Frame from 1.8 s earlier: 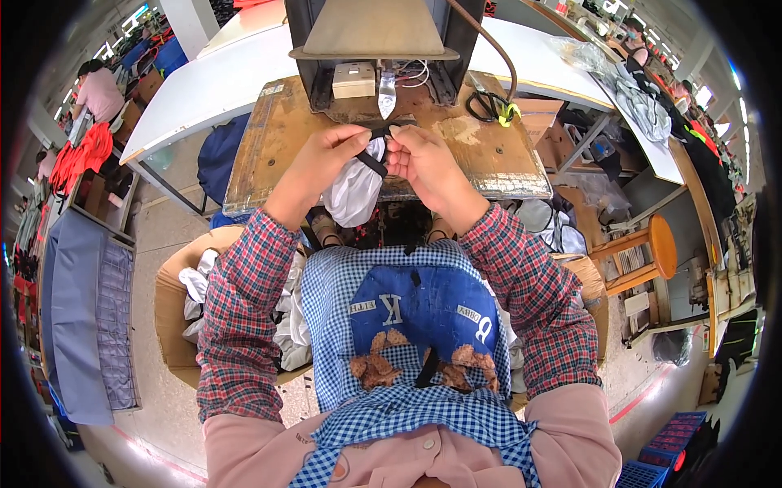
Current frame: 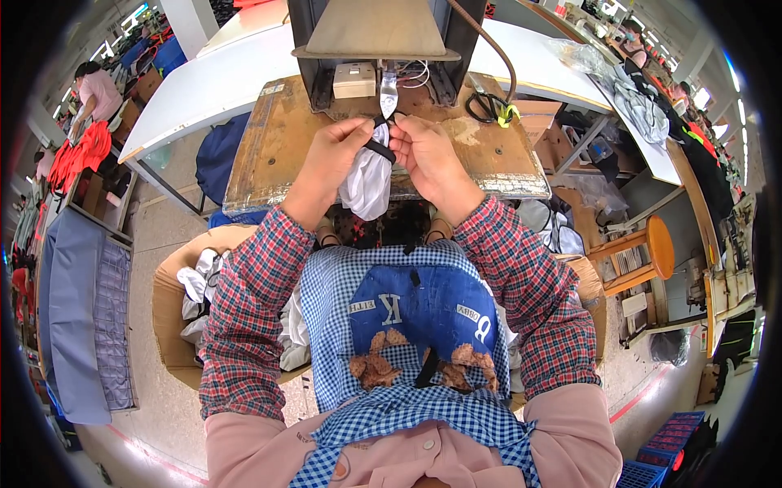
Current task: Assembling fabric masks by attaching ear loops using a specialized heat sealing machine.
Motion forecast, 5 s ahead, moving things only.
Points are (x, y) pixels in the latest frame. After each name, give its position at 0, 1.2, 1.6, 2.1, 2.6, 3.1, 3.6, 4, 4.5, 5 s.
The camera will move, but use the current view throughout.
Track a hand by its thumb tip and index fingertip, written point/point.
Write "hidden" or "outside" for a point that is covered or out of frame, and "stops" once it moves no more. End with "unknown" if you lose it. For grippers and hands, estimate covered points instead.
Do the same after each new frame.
white fabric mask with black elastic: (367, 178) (365, 174) (381, 237) (559, 345) hidden hidden hidden hidden hidden hidden
white fabric mask with black elastic: hidden hidden hidden hidden hidden hidden (241, 317) (236, 327) (259, 267) (338, 271)
left hand: (372, 126)/(379, 128) (365, 123)/(374, 128) (388, 180)/(400, 185) (439, 364)/(440, 360) (396, 402)/(410, 395) (421, 387)/(418, 383) (305, 303)/(304, 303) (241, 327)/(229, 329) (247, 272)/(252, 255) (309, 277)/(313, 254)
right hand: (399, 116)/(393, 124) (405, 111)/(397, 118) (434, 220)/(429, 231) (435, 259)/(431, 272) (495, 240)/(489, 234) (511, 307)/(513, 295) (433, 297)/(421, 289) (434, 222)/(427, 208) (369, 273)/(365, 263) (367, 291)/(364, 276)

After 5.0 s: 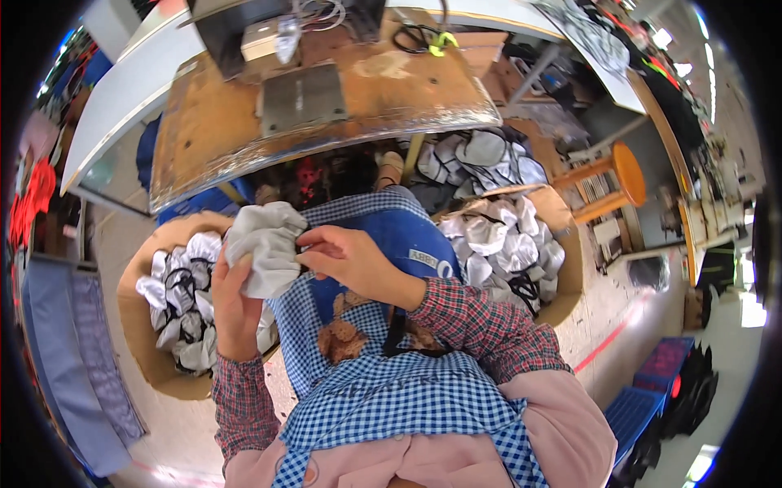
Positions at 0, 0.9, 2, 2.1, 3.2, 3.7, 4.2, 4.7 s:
white fabric mask with black elastic: (265, 248) (317, 298) (307, 298) (308, 292) (250, 101) (248, 96) (246, 99) (260, 178)
left hand: (245, 259)/(247, 232) (321, 273)/(309, 238) (311, 267)/(320, 255) (310, 264)/(318, 252) (262, 77)/(259, 87) (260, 74)/(252, 83) (260, 76)/(277, 76) (273, 148)/(293, 127)
right hand: (307, 261)/(303, 244) (331, 276)/(315, 252) (354, 257)/(335, 242) (354, 253)/(337, 239) (318, 69)/(317, 64) (315, 58)/(315, 55) (318, 56)/(322, 54) (310, 122)/(304, 141)

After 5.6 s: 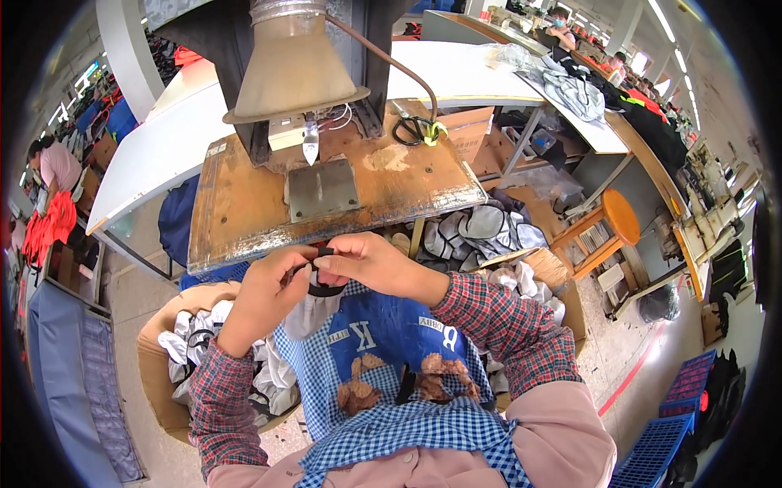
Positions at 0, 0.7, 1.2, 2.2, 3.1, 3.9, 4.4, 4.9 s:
white fabric mask with black elastic: (313, 300) (315, 248) (314, 215) (315, 204) (316, 204) (316, 202) (313, 207) (495, 303)
left hand: (305, 272)/(310, 262) (305, 225)/(303, 223) (306, 182)/(309, 189) (303, 173)/(310, 175) (301, 171)/(309, 171) (300, 169)/(309, 172) (292, 175)/(302, 177) (521, 383)/(544, 346)
right hand: (324, 258)/(327, 273) (323, 210)/(322, 218) (325, 173)/(326, 181) (326, 164)/(323, 169) (324, 160)/(324, 169) (327, 158)/(326, 168) (332, 157)/(331, 166) (373, 282)/(371, 289)

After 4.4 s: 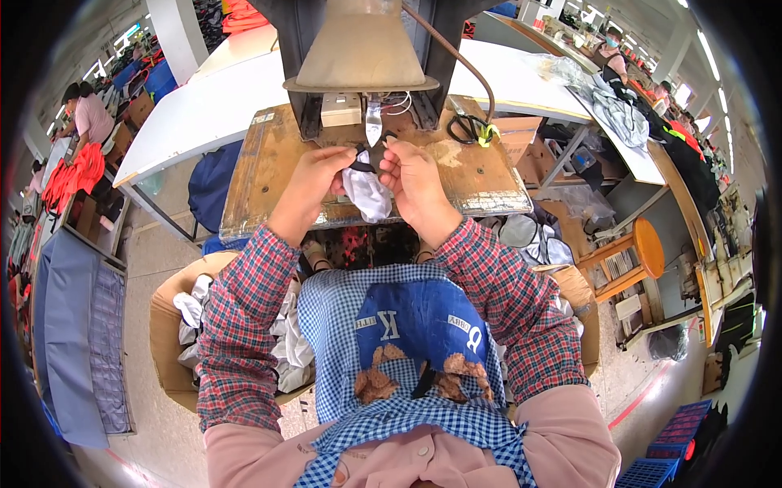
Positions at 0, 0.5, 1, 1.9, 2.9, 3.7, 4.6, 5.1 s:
white fabric mask with black elastic: (365, 187) (541, 308) hidden hidden hidden hidden hidden hidden
white fabric mask with black elastic: hidden hidden (211, 369) (225, 375) (315, 287) (367, 310) (393, 341) (384, 308)
left hand: (350, 151)/(357, 155) (556, 388)/(581, 356) outside (240, 374)/(229, 378) (309, 301)/(303, 292) (417, 448)/(425, 434) (404, 318)/(394, 293) (378, 296)/(375, 280)
right hand: (392, 140)/(390, 149) (412, 271)/(408, 277) (405, 266)/(396, 264) (419, 253)/(413, 251) (357, 295)/(359, 277) (387, 297)/(384, 288) (395, 317)/(387, 299) (405, 273)/(402, 269)

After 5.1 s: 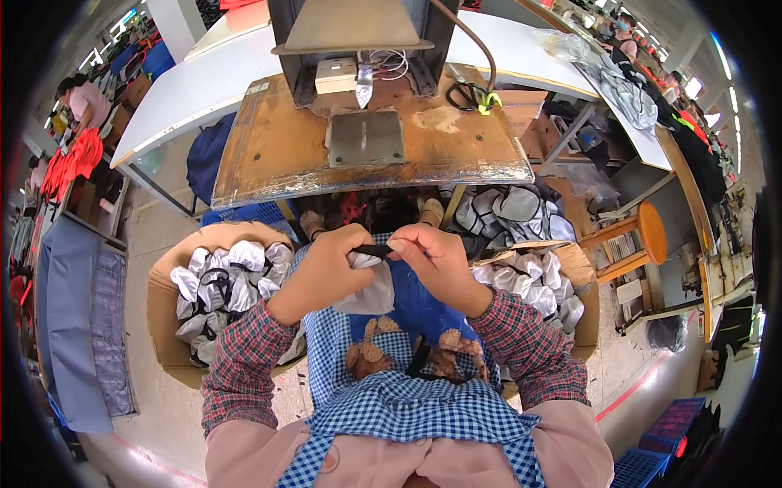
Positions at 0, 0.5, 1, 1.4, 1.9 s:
white fabric mask with black elastic: (367, 283) (341, 301) (332, 237) (322, 172) (322, 143)
left hand: (368, 270)/(365, 252) (358, 276)/(370, 265) (349, 214)/(362, 204) (330, 144)/(344, 145) (334, 113)/(326, 123)
right hand: (396, 246)/(393, 241) (389, 269)/(368, 248) (387, 198)/(390, 192) (379, 137)/(383, 142) (373, 108)/(376, 115)

